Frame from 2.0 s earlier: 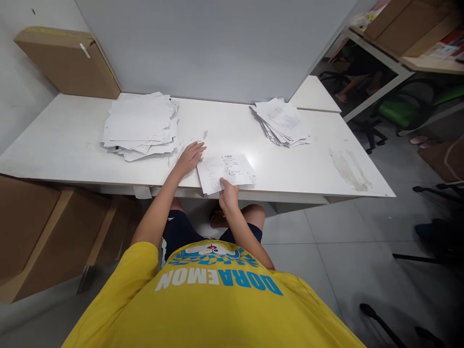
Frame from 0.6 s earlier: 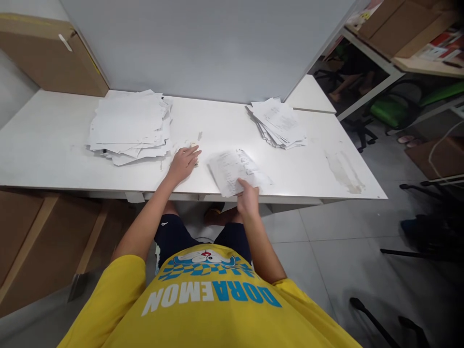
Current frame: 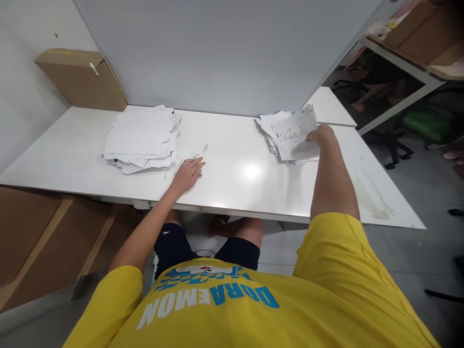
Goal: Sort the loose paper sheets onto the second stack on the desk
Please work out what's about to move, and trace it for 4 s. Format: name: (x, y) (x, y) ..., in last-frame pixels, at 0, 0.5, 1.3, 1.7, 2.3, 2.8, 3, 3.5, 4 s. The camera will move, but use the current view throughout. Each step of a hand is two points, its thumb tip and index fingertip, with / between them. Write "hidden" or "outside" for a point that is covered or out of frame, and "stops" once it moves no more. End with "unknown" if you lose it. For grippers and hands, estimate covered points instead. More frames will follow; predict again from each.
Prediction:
white printed paper sheets: (272, 163) (293, 146) stops
white printed paper sheets: (139, 133) (139, 133) (125, 150) (161, 209) (222, 197) (226, 192) (221, 194) (225, 193) (226, 188)
left hand: (199, 170)/(205, 164) (189, 168)/(194, 158) (138, 184)/(145, 175) (138, 198)/(141, 194) (190, 178)/(192, 173) (194, 172)/(203, 166) (193, 172)/(203, 166) (193, 172)/(202, 165) (190, 176)/(203, 167)

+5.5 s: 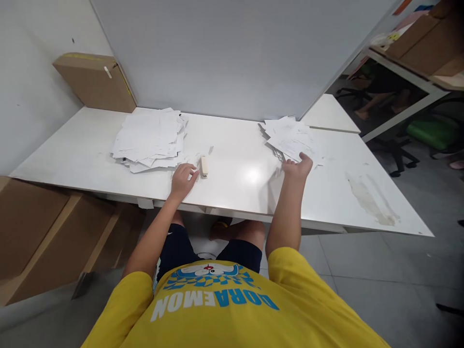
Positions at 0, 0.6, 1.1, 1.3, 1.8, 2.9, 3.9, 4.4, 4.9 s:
white printed paper sheets: (291, 138) (299, 147) stops
white printed form sheets: hidden (145, 135) (145, 135) (146, 136) (144, 139) (198, 174) (218, 180) (233, 187) (231, 202)
left hand: (196, 170)/(193, 176) (214, 190)/(207, 172) (164, 151)/(152, 132) (159, 155)/(152, 142) (142, 160)/(143, 162) (155, 162)/(157, 159) (190, 186)/(183, 171) (205, 184)/(204, 181) (209, 199)/(206, 196)
right hand: (302, 149)/(295, 143) (210, 184)/(206, 170) (185, 189)/(180, 175) (190, 185)/(184, 170) (186, 184)/(183, 175) (210, 184)/(211, 169) (227, 190)/(227, 175) (261, 202)/(249, 190) (254, 214)/(249, 207)

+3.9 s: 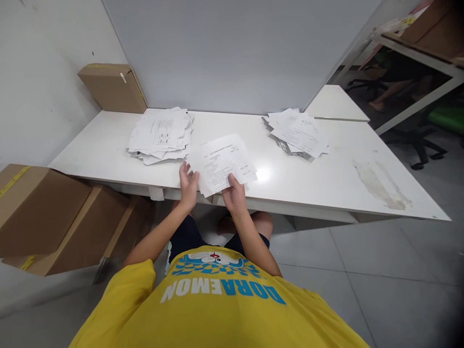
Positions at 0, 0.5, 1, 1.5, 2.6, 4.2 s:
white printed form sheets: (222, 164) (237, 171) (236, 186) (227, 181) (231, 178) (306, 139)
left hand: (197, 170)/(191, 159) (211, 168)/(210, 168) (215, 184)/(212, 183) (203, 180)/(201, 182) (211, 167)/(216, 161) (165, 152)/(170, 147)
right hand: (230, 174)/(231, 162) (262, 183)/(252, 174) (257, 196)/(253, 192) (246, 186)/(244, 183) (249, 184)/(247, 180) (319, 162)/(325, 159)

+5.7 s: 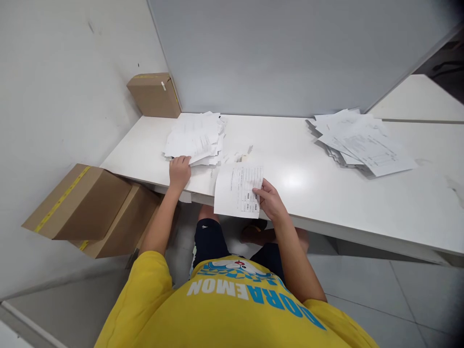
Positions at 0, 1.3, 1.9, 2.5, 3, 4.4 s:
white paper sheets with ruled lines: (239, 189) (257, 188) (260, 194) (260, 192) (277, 196) (280, 189)
left hand: (186, 166)/(192, 160) (200, 149)/(195, 137) (187, 143)/(185, 135) (247, 209)/(269, 201) (244, 174)/(254, 174) (239, 174)/(243, 172)
right hand: (252, 188)/(250, 179) (273, 191)/(273, 180) (276, 198)/(276, 186) (290, 192)/(268, 184) (286, 206)/(290, 193) (272, 205)/(274, 199)

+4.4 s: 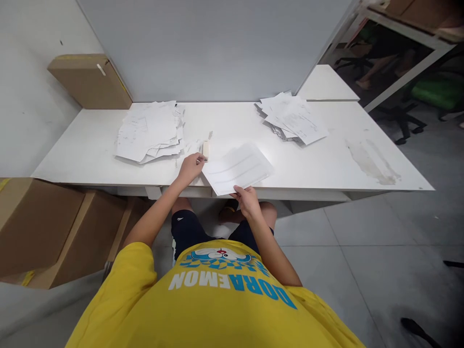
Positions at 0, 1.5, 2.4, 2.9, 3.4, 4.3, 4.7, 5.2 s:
white paper sheets with ruled lines: (237, 169) (238, 165) (238, 163) (282, 158) (288, 115) (291, 119) stops
white paper sheet: hidden hidden hidden hidden hidden (152, 131) (155, 126) (168, 121)
left hand: (202, 162)/(205, 160) (196, 164)/(208, 159) (199, 162)/(208, 158) (200, 160)/(207, 155) (198, 161)/(205, 154) (195, 161)/(201, 153) (163, 143)/(157, 136) (173, 154)/(175, 151)
right hand: (233, 185)/(235, 180) (233, 180)/(232, 181) (232, 179)/(231, 180) (273, 169)/(277, 170) (275, 119)/(278, 119) (255, 125)/(251, 126) (247, 131)/(245, 129) (209, 142)/(198, 148)

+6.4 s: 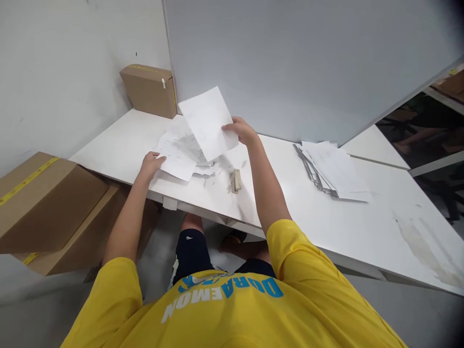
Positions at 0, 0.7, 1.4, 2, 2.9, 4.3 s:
white paper sheet: (209, 123) (215, 144) (235, 159) (192, 172) (208, 175) (269, 218)
white paper sheet with faint print: (176, 149) (173, 148) (178, 164) hidden hidden hidden
right hand: (221, 129)/(220, 125) (224, 145)/(224, 139) (245, 151)/(243, 144) (201, 171)/(202, 168) (224, 179)/(226, 174) (263, 235)/(262, 237)

